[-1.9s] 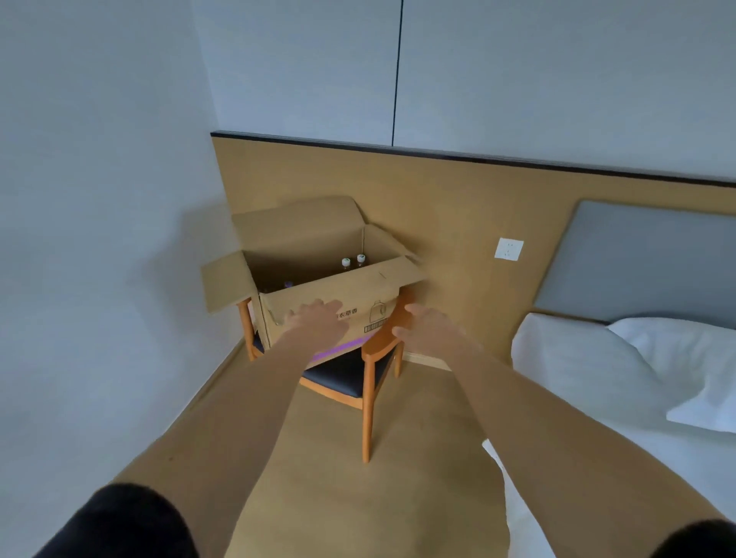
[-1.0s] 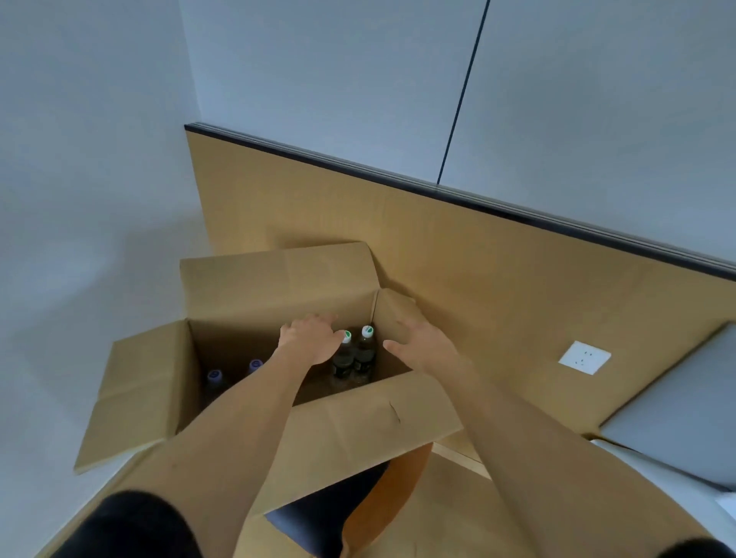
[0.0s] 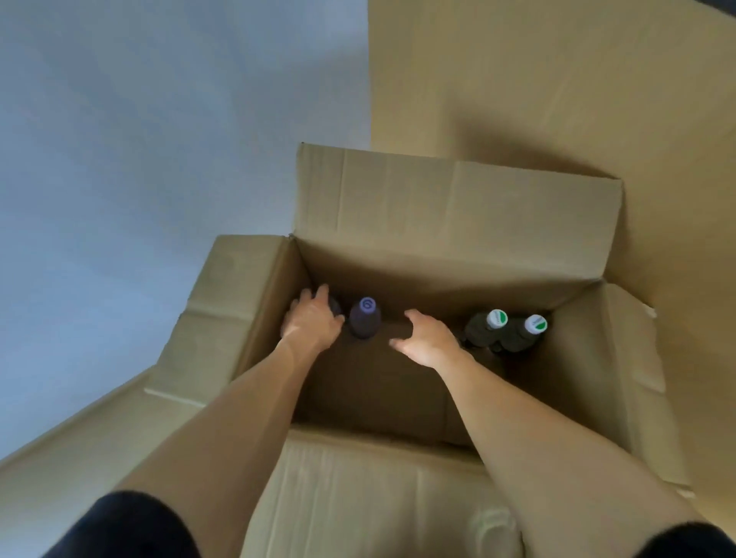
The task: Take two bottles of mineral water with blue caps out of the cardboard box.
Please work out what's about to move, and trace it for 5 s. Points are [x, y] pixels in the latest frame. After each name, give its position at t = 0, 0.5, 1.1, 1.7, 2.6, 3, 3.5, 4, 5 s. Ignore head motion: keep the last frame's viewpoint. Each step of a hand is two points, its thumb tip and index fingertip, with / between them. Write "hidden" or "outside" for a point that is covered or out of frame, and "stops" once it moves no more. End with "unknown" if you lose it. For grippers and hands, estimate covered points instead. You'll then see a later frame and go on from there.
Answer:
blue-capped Ganten water bottle: [333, 307] [327, 310] [364, 332] [384, 346] [404, 331] [405, 335] [332, 378] outside hidden
blue-capped Ganten water bottle: [366, 316] [362, 316] [413, 337] [419, 344] [455, 352] [474, 348] [415, 370] outside hidden
left hand: [342, 315]/[324, 286] [331, 326]/[314, 290] [360, 321]/[353, 309] [378, 370]/[377, 328] [420, 317]/[419, 324] [422, 331]/[402, 320] [355, 379]/[324, 352] outside unknown
right hand: [388, 339]/[406, 308] [358, 324]/[366, 302] [414, 338]/[417, 326] [415, 367]/[421, 326] [456, 329]/[442, 326] [473, 309]/[446, 317] [390, 366]/[369, 340] outside unknown

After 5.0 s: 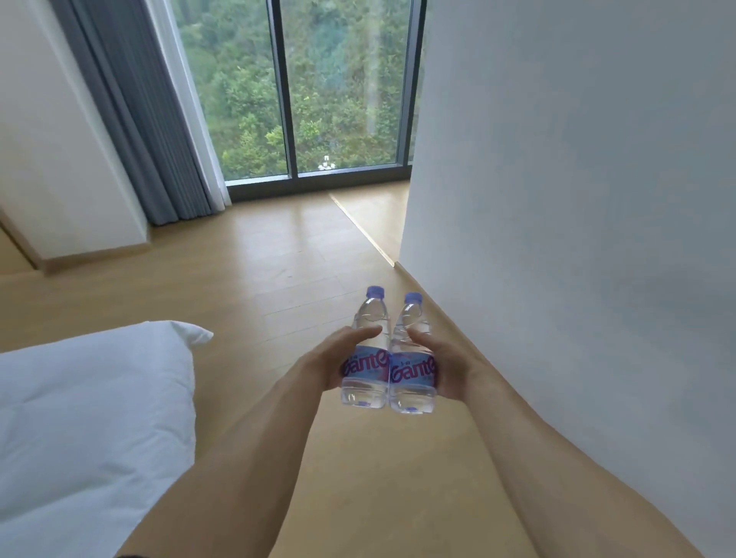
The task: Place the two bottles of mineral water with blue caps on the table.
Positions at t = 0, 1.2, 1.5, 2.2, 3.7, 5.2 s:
blue-capped Ganten water bottle: [368, 350] [274, 237] [234, 214] [184, 195] [23, 164] outside
blue-capped Ganten water bottle: [413, 356] [303, 234] [261, 209] [208, 188] [45, 158] outside
left hand: [385, 331]/[381, 337] [281, 224]/[282, 228] [239, 199]/[238, 207] [185, 180]/[186, 190] [22, 150]/[18, 162] outside
right hand: [403, 330]/[395, 339] [293, 222]/[290, 236] [249, 197]/[252, 211] [198, 180]/[198, 191] [31, 151]/[36, 161] outside

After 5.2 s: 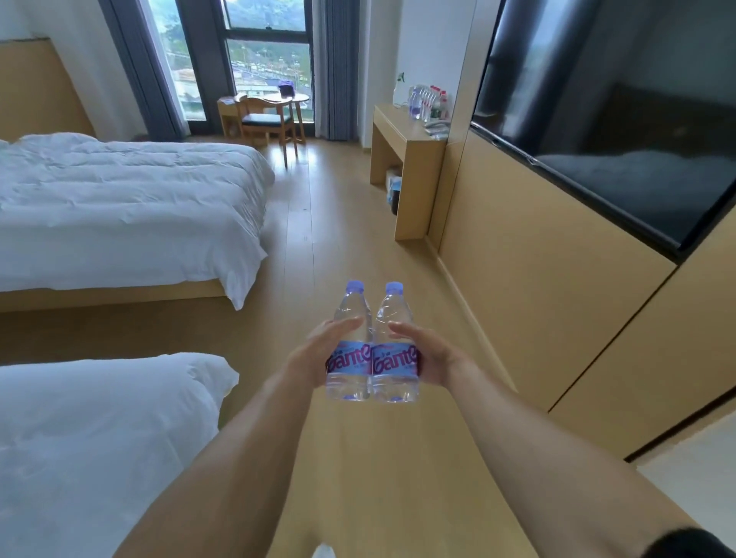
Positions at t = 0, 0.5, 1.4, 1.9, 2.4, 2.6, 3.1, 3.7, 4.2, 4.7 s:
blue-capped Ganten water bottle: [350, 344] [335, 258] [347, 183] [326, 155] [322, 140] [322, 132] [325, 116] [329, 103] [339, 102] [355, 96]
blue-capped Ganten water bottle: [394, 345] [369, 260] [369, 186] [345, 155] [338, 141] [337, 131] [339, 117] [341, 105] [349, 102] [364, 95]
left hand: [367, 323]/[361, 330] [347, 239]/[344, 250] [355, 169]/[354, 182] [332, 142]/[332, 154] [327, 129]/[327, 140] [327, 122]/[323, 131] [330, 107]/[326, 116] [334, 95]/[332, 102] [342, 95]/[341, 103] [359, 91]/[358, 97]
right hand: [383, 329]/[381, 338] [356, 245]/[358, 258] [361, 175]/[360, 187] [338, 146]/[339, 155] [332, 132]/[334, 142] [332, 124]/[332, 130] [334, 111]/[334, 118] [336, 98]/[337, 106] [345, 97]/[346, 103] [361, 91]/[362, 96]

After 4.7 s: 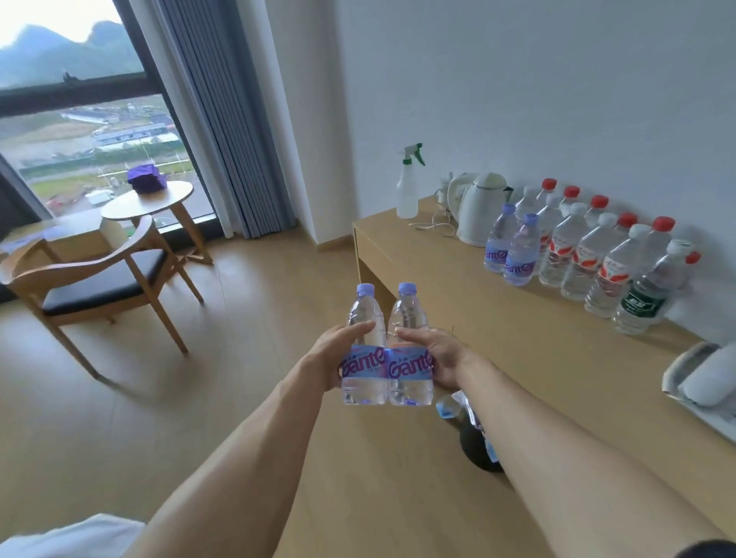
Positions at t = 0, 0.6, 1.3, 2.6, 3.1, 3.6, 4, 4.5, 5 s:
blue-capped Ganten water bottle: [365, 346] [462, 282] [516, 249] [519, 262] [539, 250] [540, 244] stops
blue-capped Ganten water bottle: [409, 346] [497, 289] [543, 264] [542, 265] [543, 264] [563, 254] stops
left hand: [379, 327]/[372, 336] [478, 269]/[466, 275] [523, 262]/[532, 252] [524, 266]/[545, 248] [546, 251]/[563, 237] [534, 251]/[554, 231] [540, 249]/[559, 232] [544, 249]/[561, 233] [546, 245]/[564, 230]
right hand: [393, 335]/[393, 339] [486, 281]/[492, 288] [530, 274]/[559, 278] [547, 279]/[565, 268] [547, 278]/[570, 271] [569, 267]/[589, 259] [575, 264]/[597, 256] stops

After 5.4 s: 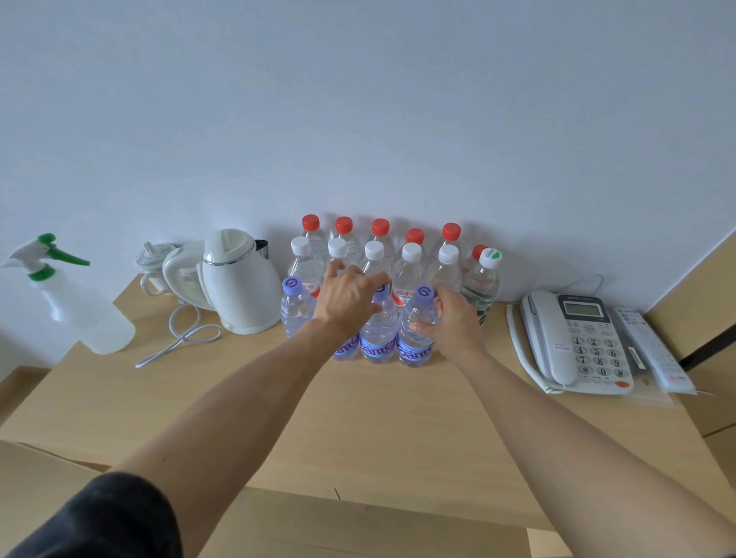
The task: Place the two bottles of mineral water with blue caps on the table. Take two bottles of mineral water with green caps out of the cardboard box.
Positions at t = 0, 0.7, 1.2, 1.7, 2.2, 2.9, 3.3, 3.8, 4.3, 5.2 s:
left hand: [382, 303]/[380, 279] [383, 302]/[379, 276] [368, 295]/[371, 268] [453, 253]/[450, 230] [713, 381]/[707, 347] unknown
right hand: [413, 326]/[429, 301] [413, 326]/[429, 300] [421, 324]/[430, 301] [514, 291]/[527, 273] outside unknown

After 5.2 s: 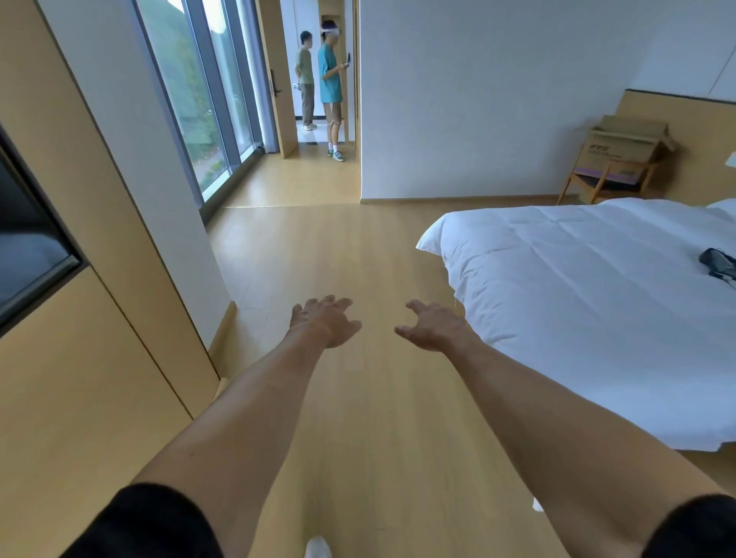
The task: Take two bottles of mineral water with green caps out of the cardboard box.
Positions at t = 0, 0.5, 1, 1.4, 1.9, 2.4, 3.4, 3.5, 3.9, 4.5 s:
left hand: [359, 320]/[348, 299] [344, 233]/[340, 223] [349, 205]/[346, 198] [361, 172]/[358, 168] [374, 163]/[372, 161] [382, 142]/[384, 141] [407, 128]/[408, 127] [413, 128]/[415, 127] [444, 128]/[448, 128] [481, 129]/[486, 130]
right hand: [396, 325]/[409, 304] [374, 244]/[387, 235] [374, 213]/[385, 208] [379, 181]/[386, 178] [385, 165]/[390, 163] [393, 146]/[400, 145] [416, 131]/[422, 133] [423, 131]/[428, 133] [453, 132]/[460, 134] [486, 131]/[494, 133]

